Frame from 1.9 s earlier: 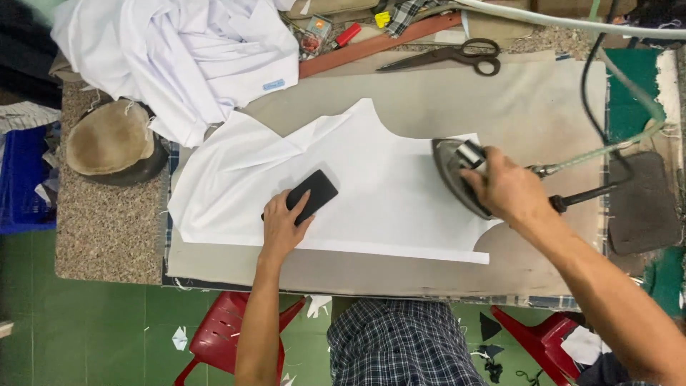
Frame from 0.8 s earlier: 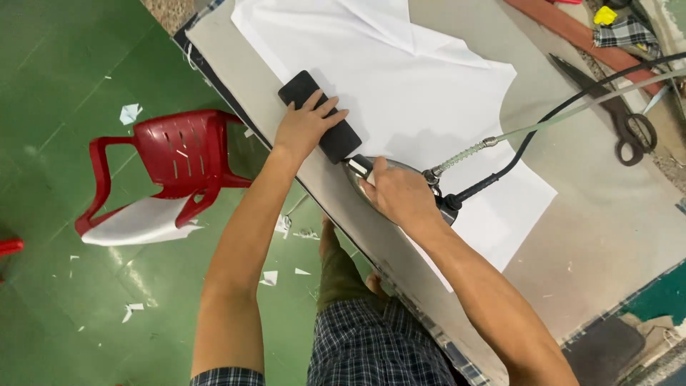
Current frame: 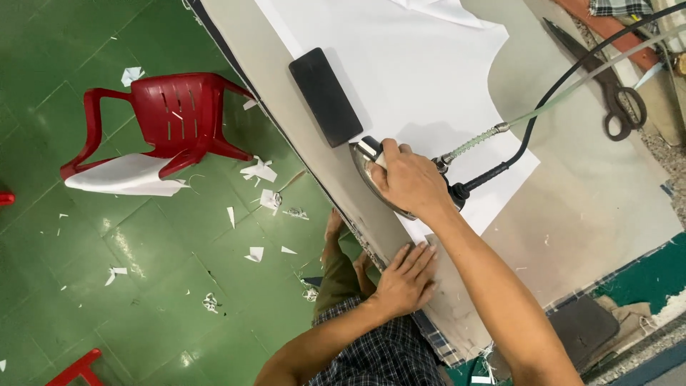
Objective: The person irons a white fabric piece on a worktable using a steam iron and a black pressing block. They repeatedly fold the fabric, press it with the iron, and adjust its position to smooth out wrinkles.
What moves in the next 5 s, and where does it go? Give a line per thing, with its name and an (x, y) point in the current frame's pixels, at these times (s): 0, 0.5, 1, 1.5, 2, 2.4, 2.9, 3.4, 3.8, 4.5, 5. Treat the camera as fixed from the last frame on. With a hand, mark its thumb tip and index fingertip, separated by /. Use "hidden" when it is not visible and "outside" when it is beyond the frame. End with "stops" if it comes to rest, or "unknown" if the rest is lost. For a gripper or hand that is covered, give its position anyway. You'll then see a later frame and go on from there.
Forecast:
steam iron: (401, 177) (402, 179) (413, 189) (435, 229) (443, 237) (450, 232) (461, 215) (470, 235) (472, 241) (572, 260) (570, 252)
black pressing block: (326, 98) (326, 98) (326, 98) (326, 98) (329, 96) (323, 77) (396, 170) (409, 188) (407, 185) (447, 242) (399, 40)
left hand: (438, 285)/(437, 256) (440, 289)/(440, 256) (434, 297)/(432, 271) (332, 151)/(351, 127) (302, 105)/(350, 90) (298, 88)/(345, 70) (376, 179)/(403, 182) (387, 202)/(417, 201) (387, 200)/(416, 202) (429, 257)/(458, 258) (401, 67)/(416, 31)
right hand: (375, 164)/(390, 160) (372, 170)/(389, 160) (379, 179)/(400, 179) (408, 214)/(426, 221) (412, 223)/(433, 227) (411, 220)/(432, 225) (485, 201)/(478, 228) (499, 229)/(487, 257) (505, 236)/(493, 264) (605, 252)/(621, 273) (560, 281)/(597, 286)

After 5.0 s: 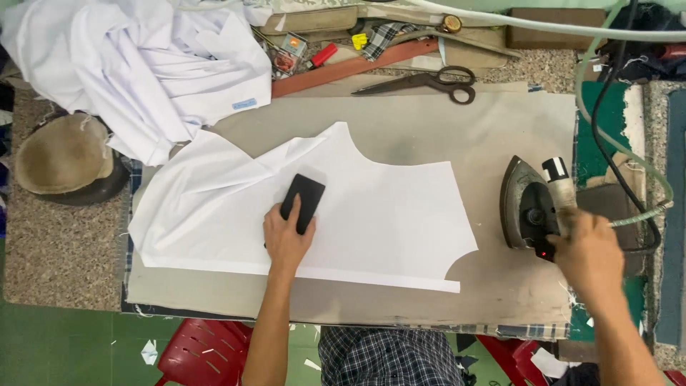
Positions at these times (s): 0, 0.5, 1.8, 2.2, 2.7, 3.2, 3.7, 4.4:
steam iron: (534, 206) (438, 206) (484, 177) (534, 208) (537, 239) (466, 246) (297, 276) (463, 264)
black pressing block: (297, 211) (267, 214) (456, 240) (438, 180) (429, 186) (270, 252) (209, 263) (371, 277)
left hand: (314, 217)/(300, 196) (285, 219)/(270, 197) (456, 257)/(473, 240) (442, 197)/(452, 174) (433, 204)/(443, 183) (283, 267)/(282, 234) (217, 280)/(225, 243) (370, 298)/(386, 261)
right hand: (551, 233)/(574, 212) (428, 198)/(443, 179) (474, 161)/(495, 164) (531, 185)/(554, 194) (539, 219)/(560, 223) (457, 243)/(472, 226) (271, 302)/(281, 280) (440, 269)/(458, 260)

